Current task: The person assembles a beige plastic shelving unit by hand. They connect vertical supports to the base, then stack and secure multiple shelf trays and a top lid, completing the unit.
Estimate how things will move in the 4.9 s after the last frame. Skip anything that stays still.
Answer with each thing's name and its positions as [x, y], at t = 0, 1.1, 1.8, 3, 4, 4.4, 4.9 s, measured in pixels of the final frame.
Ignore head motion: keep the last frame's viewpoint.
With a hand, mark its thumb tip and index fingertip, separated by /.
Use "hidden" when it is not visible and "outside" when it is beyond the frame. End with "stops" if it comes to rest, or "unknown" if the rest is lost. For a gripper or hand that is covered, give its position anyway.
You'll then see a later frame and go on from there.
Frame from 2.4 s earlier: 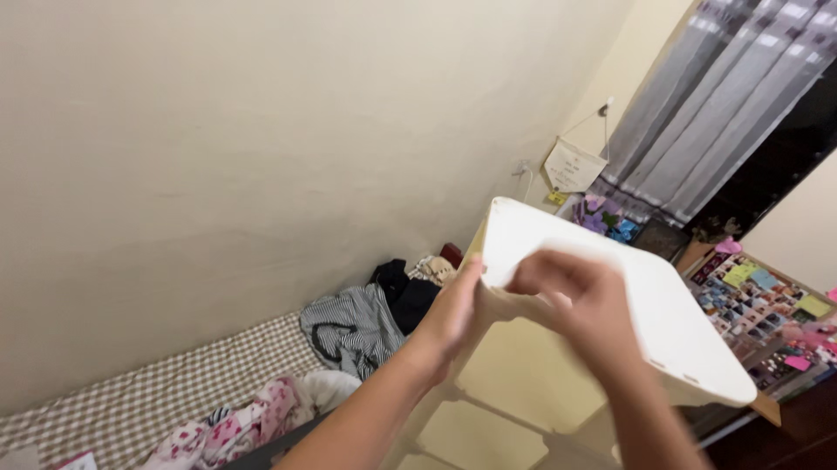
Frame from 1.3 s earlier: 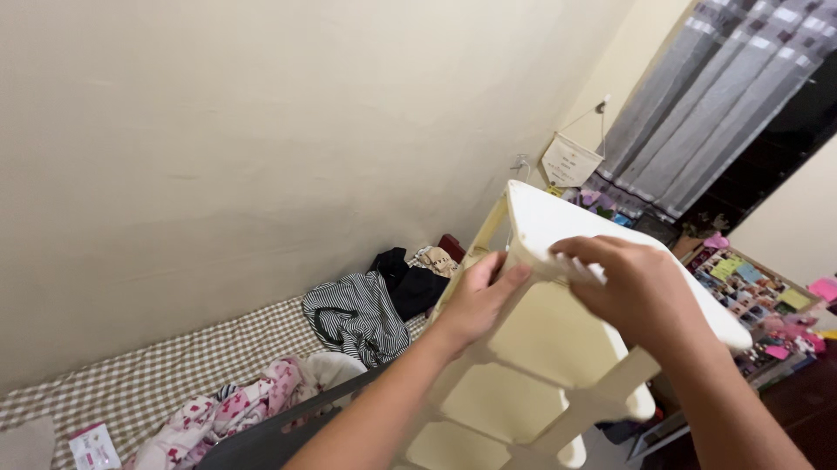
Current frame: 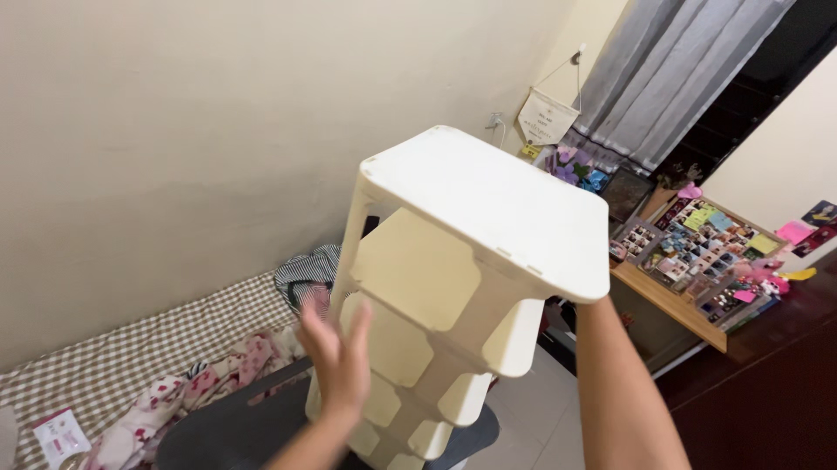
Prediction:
beige plastic shelving unit: [438, 307] [495, 336] [423, 308] [466, 332] [539, 342] [519, 334] [486, 318]
left hand: [367, 298]/[334, 284] [453, 264]/[466, 254] [353, 218]/[369, 216] [424, 403]/[427, 414] [549, 321]/[514, 312] [530, 318]/[506, 323] [544, 322]/[520, 326]
right hand: [554, 223]/[550, 217] [623, 327]/[616, 336] [535, 366]/[522, 332] [488, 382]/[485, 344] [480, 386]/[480, 348] [477, 387]/[473, 350] [487, 299]/[481, 279]

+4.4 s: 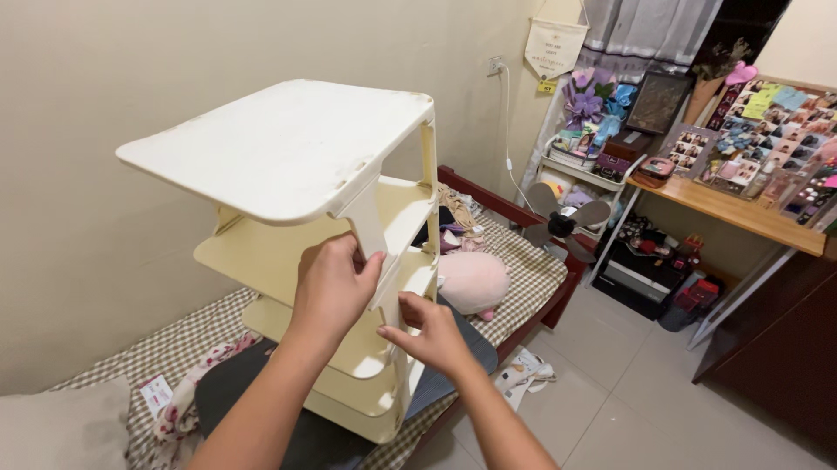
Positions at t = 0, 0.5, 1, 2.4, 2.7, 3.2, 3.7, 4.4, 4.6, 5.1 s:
beige plastic shelving unit: [333, 268] [337, 259] [328, 259] [316, 266] [317, 282] [310, 301] [292, 311] [308, 301] [310, 293] [329, 281]
left hand: [382, 255]/[364, 262] [391, 258]/[375, 264] [390, 261]/[380, 256] [333, 273]/[326, 257] [280, 292]/[266, 275] [286, 361]/[271, 381] [251, 385]/[280, 395] [259, 389]/[279, 402] [231, 387]/[247, 392] [244, 349]/[276, 349]
right hand: [388, 330]/[394, 298] [434, 250]/[431, 231] [426, 246]/[424, 231] [422, 286]/[422, 252] [412, 322]/[428, 281] [425, 343]/[450, 294] [235, 359]/[256, 359] [288, 369]/[300, 348] [399, 323]/[414, 305] [405, 223]/[415, 217]

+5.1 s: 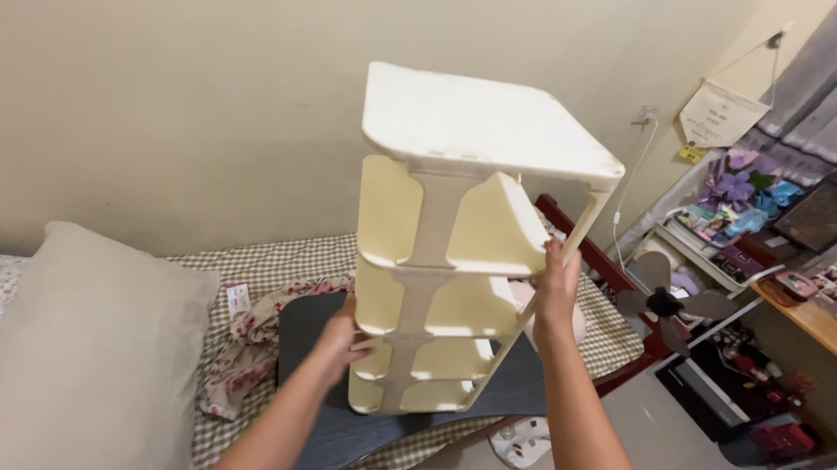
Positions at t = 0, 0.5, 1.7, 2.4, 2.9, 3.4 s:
beige plastic shelving unit: [451, 268] [462, 278] [461, 301] [471, 344] outside outside
left hand: [352, 296]/[372, 307] [412, 363]/[424, 379] [381, 276]/[382, 298] [424, 338]/[422, 359] [498, 455]/outside outside
right hand: [553, 245]/[553, 241] [567, 264]/[565, 277] [468, 395]/[456, 391] outside/[490, 461] unknown

